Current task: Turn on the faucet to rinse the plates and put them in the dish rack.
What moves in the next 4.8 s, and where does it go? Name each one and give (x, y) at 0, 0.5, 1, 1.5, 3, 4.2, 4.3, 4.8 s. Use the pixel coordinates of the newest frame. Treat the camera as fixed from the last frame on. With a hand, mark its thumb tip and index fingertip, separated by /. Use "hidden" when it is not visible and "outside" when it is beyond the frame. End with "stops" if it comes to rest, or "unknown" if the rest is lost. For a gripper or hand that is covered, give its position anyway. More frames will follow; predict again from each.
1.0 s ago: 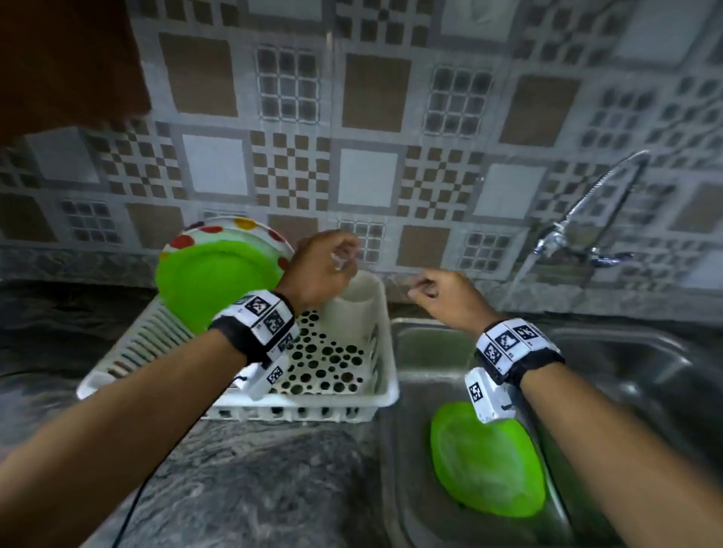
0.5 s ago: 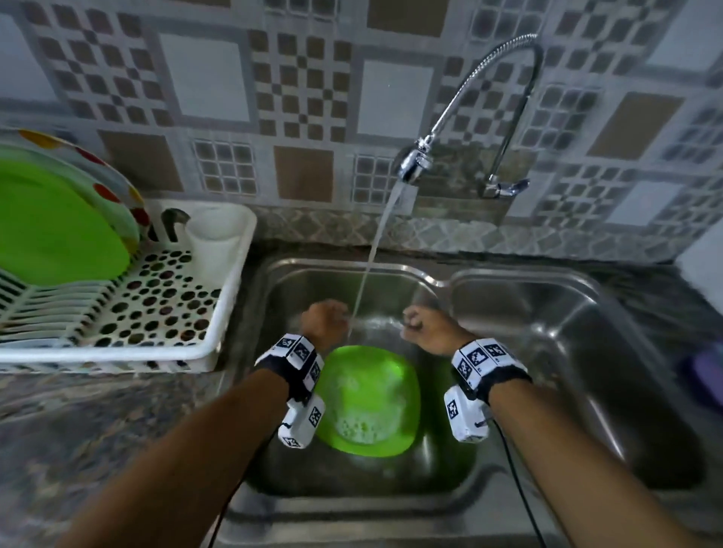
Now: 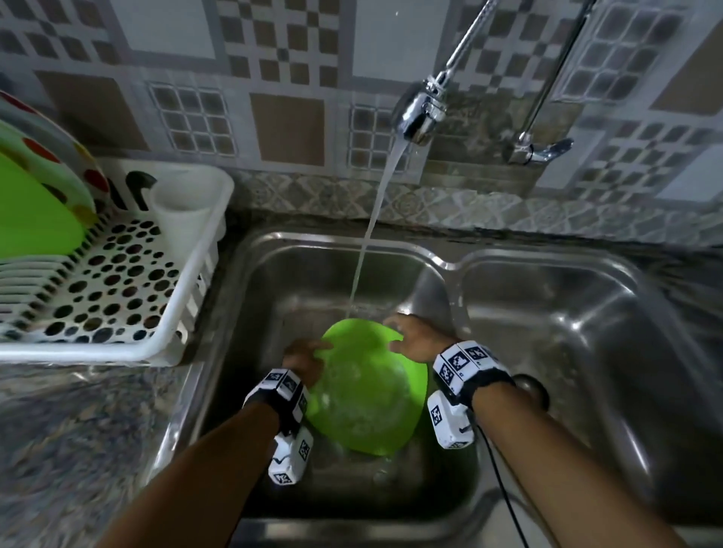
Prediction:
green square plastic plate: (365, 388) (376, 310) (400, 304) (312, 258) (345, 261) (390, 250) (391, 252) (359, 277)
left hand: (315, 368)/(329, 358) (341, 270)/(359, 265) (371, 277)/(371, 273) (344, 326)/(344, 285) (283, 252)/(291, 228) (389, 329)/(402, 277) (371, 310)/(392, 275) (321, 223)/(330, 198)
right hand: (389, 348)/(385, 323) (423, 297)/(421, 292) (452, 280)/(442, 273) (360, 232)/(353, 225) (400, 226)/(389, 202) (450, 225)/(444, 217) (451, 223)/(445, 216) (425, 216)/(419, 203)

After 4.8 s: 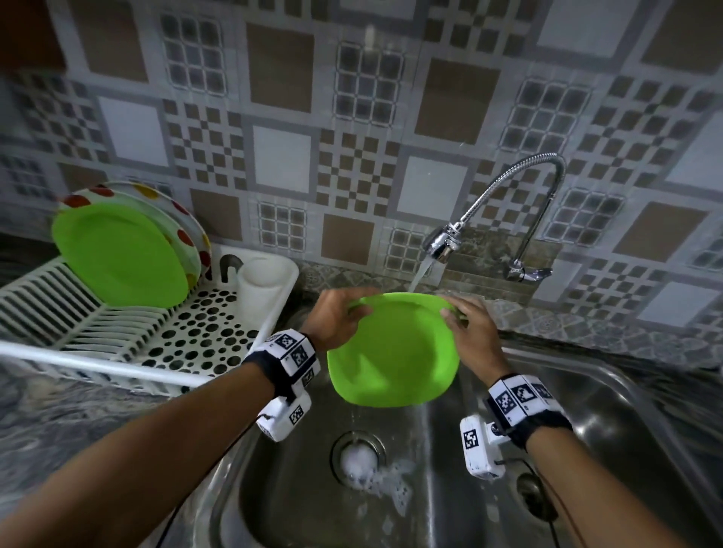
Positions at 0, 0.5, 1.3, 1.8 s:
green square plastic plate: (394, 349) (260, 271) (82, 268) (80, 265)
left hand: (369, 307)/(378, 291) (235, 221)/(240, 202) (55, 237)/(52, 223) (41, 246)/(44, 219)
right hand: (444, 311)/(440, 301) (321, 242)/(315, 211) (124, 245)/(120, 229) (119, 257)/(129, 219)

